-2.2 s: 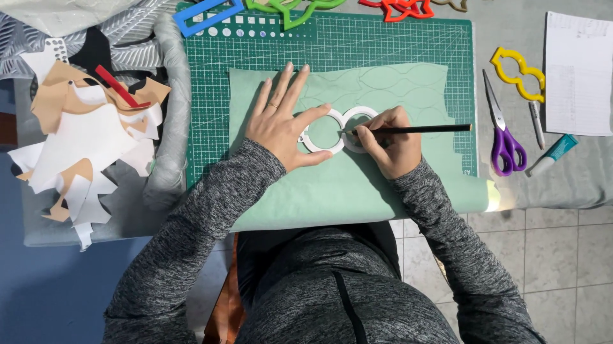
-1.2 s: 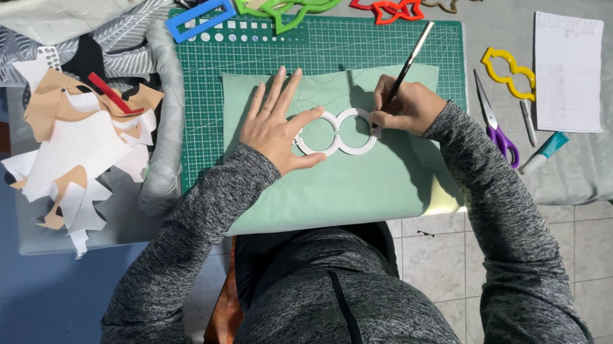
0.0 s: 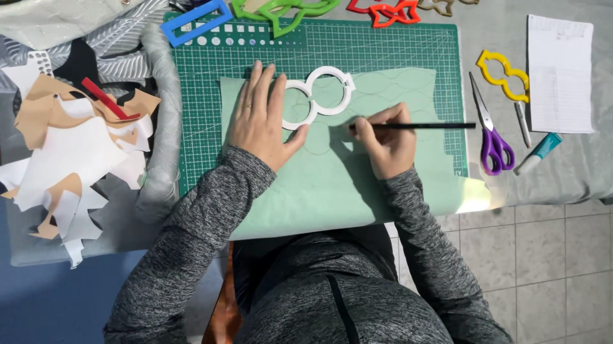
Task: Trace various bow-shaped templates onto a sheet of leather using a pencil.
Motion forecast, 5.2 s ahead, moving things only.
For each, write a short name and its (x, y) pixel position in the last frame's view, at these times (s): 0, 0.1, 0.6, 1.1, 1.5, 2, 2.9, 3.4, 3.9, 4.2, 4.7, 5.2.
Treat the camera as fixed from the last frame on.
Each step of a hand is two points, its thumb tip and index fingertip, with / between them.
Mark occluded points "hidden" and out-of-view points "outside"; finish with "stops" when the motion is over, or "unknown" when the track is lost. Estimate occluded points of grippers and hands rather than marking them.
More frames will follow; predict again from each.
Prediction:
black pencil: (412, 126) (405, 131) (398, 137) (401, 137) (400, 140) (402, 138) (438, 136) (440, 137) (442, 134) (395, 127) (363, 126) (365, 125)
white double-ring bow template: (310, 97) (311, 97) (310, 96) (306, 92) (306, 93) (306, 93) (308, 92) (308, 92) (300, 87) (299, 88) stops
left hand: (301, 122)/(281, 75) (301, 122)/(281, 76) (301, 122)/(281, 77) (299, 118)/(276, 74) (298, 118)/(276, 74) (299, 118)/(276, 74) (298, 118)/(276, 73) (297, 117)/(276, 72) (292, 112)/(270, 68) stops
right hand: (359, 122)/(376, 123) (354, 127)/(371, 128) (347, 131)/(365, 132) (354, 129)/(372, 132) (350, 133)/(367, 135) (356, 131)/(371, 134) (388, 125)/(405, 129) (392, 127)/(407, 131) (395, 126)/(409, 129) (339, 127)/(354, 126) (314, 127)/(332, 127) (316, 128)/(332, 128)

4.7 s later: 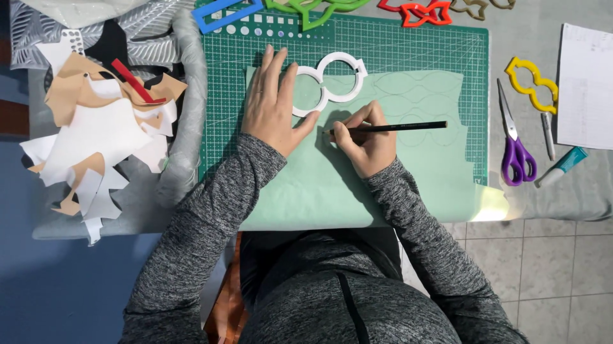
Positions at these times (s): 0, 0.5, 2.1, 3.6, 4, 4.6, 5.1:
black pencil: (386, 128) (387, 128) (428, 224) (532, 108) (362, 106) (385, 99) (404, 102)
white double-ring bow template: (322, 84) (322, 85) hidden (392, 0) stops
yellow bow template: (533, 85) (533, 85) (533, 85) (490, 57) (314, 97) (320, 97) (323, 97)
right hand: (336, 126)/(354, 127) (337, 127)/(354, 128) (422, 194)/(416, 181) (489, 98)/(524, 53) (329, 121)/(336, 61) (361, 112)/(367, 90) (371, 105)/(382, 81)

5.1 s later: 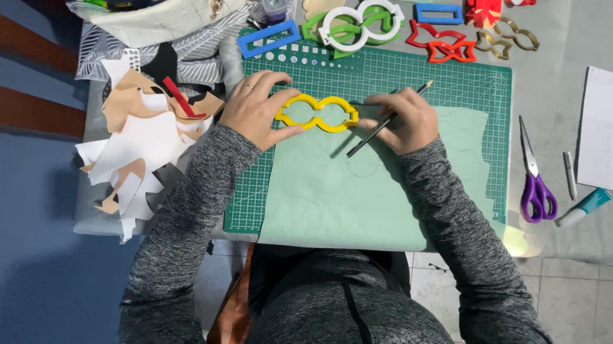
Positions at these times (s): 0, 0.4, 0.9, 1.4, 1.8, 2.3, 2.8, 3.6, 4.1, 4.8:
black pencil: (389, 119) (380, 120) (379, 120) (378, 119) (377, 119) (377, 118) (396, 76) (334, 89) (332, 90) (350, 60)
yellow bow template: (317, 113) (317, 110) (317, 110) (315, 111) (316, 110) (315, 109) (313, 108) (294, 104) (291, 104) (312, 104)
left hand: (301, 126)/(296, 91) (301, 123)/(294, 87) (299, 120)/(292, 89) (297, 122)/(292, 89) (297, 122)/(297, 89) (298, 118)/(300, 88) stops
right hand: (359, 121)/(368, 100) (353, 122)/(358, 103) (353, 127)/(360, 104) (351, 126)/(358, 106) (351, 127)/(358, 106) (353, 122)/(357, 104) (377, 66)/(358, 78) (297, 92)/(309, 92) (293, 96)/(306, 93) (314, 92)/(326, 86)

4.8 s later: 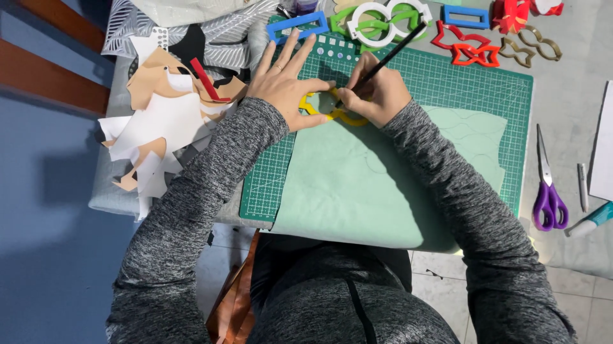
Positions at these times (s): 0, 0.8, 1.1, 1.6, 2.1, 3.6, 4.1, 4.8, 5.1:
black pencil: (381, 64) (389, 62) (392, 59) (365, 87) (365, 98) (404, 93) (417, 112) (421, 105) (402, 104)
yellow bow template: (337, 105) (339, 105) (339, 106) (325, 107) (326, 107) (337, 107) stops
right hand: (341, 93)/(354, 88) (350, 87)/(363, 81) (353, 86)/(365, 79) (327, 92)/(342, 88) (335, 91)/(349, 91) (364, 92)/(379, 92) (377, 103)/(394, 106) (380, 104)/(395, 102) (361, 103)/(378, 102)

